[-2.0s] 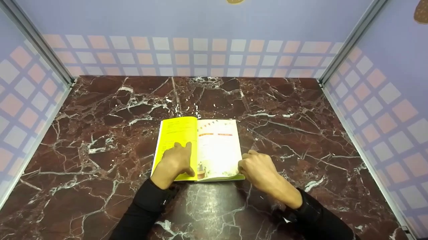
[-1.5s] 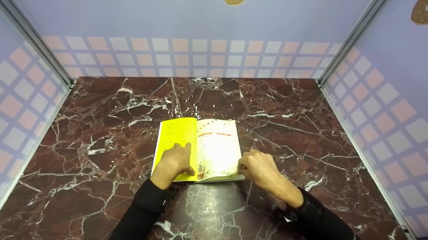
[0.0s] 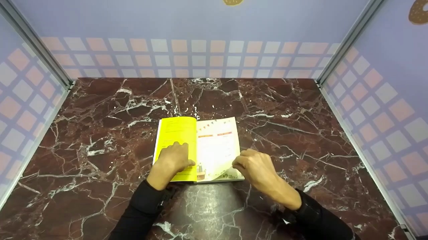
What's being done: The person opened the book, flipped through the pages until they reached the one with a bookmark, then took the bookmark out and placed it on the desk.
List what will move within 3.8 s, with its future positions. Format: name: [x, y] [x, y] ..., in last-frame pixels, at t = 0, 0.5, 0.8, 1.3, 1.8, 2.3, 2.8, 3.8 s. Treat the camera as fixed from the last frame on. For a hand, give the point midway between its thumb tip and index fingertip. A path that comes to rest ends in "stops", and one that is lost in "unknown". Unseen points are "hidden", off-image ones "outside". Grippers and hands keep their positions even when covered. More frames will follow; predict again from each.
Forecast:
left hand: [187, 156] [186, 154] [185, 153] [185, 152] [184, 154] [184, 151] [186, 147] [191, 136]
right hand: [231, 163] [230, 160] [228, 158] [228, 150] [223, 156] [217, 157] [213, 157] [200, 160]

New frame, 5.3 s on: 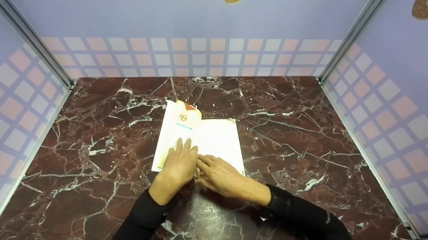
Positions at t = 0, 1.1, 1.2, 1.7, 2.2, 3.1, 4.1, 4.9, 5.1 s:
left hand: [192, 155] [189, 161] stops
right hand: [191, 167] [195, 172] [196, 172] [205, 172] [219, 171] [241, 167] [245, 168] [239, 167] [238, 168]

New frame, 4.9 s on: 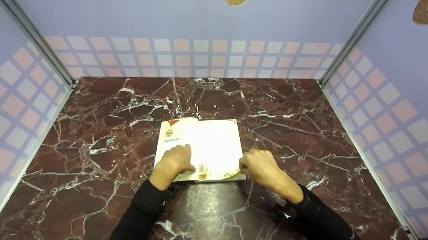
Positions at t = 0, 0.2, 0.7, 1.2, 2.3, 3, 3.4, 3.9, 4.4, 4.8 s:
left hand: [188, 162] [188, 162] [189, 161] [189, 159] [188, 157] [188, 157] [189, 157] [188, 155] [190, 153] [192, 143]
right hand: [239, 168] [239, 169] [236, 166] [235, 164] [229, 157] [227, 159] [222, 160] [215, 152] [210, 157] [208, 160]

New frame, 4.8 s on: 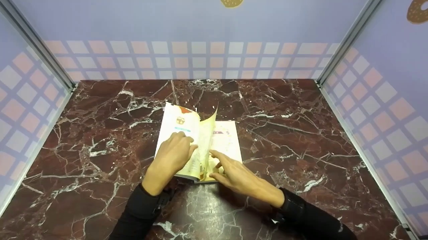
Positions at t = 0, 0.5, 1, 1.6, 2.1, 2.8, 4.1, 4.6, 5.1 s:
left hand: [191, 143] [198, 134] [192, 132] [181, 132] [184, 151] [184, 165] stops
right hand: [207, 160] [205, 161] [198, 162] [192, 169] [187, 175] [190, 175] [200, 173] [206, 174] [217, 173]

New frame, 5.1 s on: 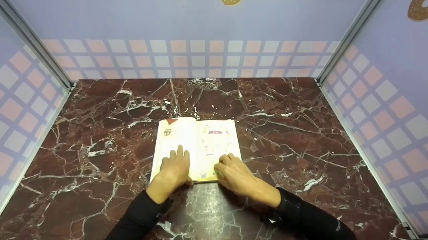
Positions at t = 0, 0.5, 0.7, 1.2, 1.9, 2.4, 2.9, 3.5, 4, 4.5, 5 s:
right hand: [217, 172] [234, 170] [240, 167] [241, 168] [239, 167] [237, 168] [233, 162] [229, 161] [228, 161] [227, 148] [227, 154]

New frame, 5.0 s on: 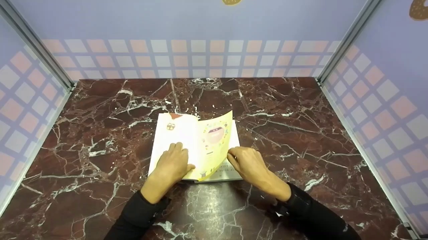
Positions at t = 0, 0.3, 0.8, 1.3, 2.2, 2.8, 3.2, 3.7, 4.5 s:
open paperback book: [197, 148] [197, 148] [198, 147] [198, 147] [200, 145] [204, 144] [205, 144] [205, 145] [201, 145]
left hand: [187, 160] [185, 159] [185, 157] [185, 156] [189, 150] [193, 138] [190, 134] [191, 136] [191, 159]
right hand: [228, 154] [227, 155] [221, 157] [212, 156] [206, 161] [204, 162] [202, 164] [201, 168] [201, 170]

